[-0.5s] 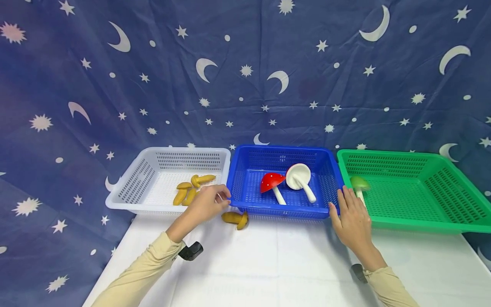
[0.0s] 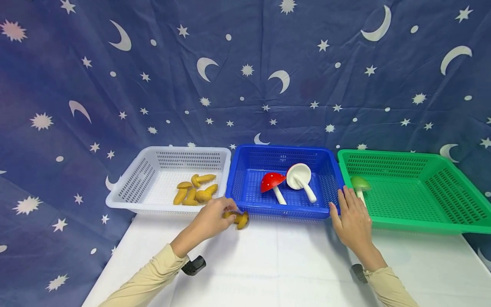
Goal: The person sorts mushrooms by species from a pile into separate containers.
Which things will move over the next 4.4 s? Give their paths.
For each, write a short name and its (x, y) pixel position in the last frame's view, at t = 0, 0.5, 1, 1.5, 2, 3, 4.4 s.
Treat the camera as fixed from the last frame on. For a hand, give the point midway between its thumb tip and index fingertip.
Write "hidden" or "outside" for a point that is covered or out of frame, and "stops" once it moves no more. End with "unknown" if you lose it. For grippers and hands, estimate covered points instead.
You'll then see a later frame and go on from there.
yellow-brown toy mushroom: (237, 219) (239, 220) (239, 221) (240, 221) (241, 223) (236, 218) (197, 186)
left hand: (235, 215) (237, 222) (237, 222) (235, 221) (237, 224) (234, 219) (196, 189)

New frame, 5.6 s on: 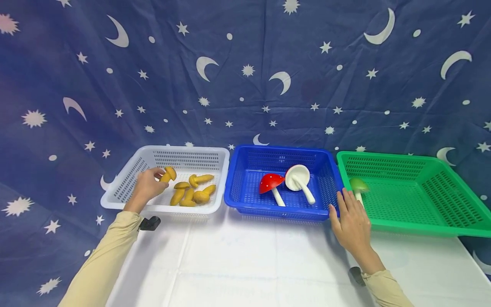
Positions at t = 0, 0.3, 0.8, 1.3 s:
yellow-brown toy mushroom: (168, 176) (164, 180) (164, 185) (167, 190)

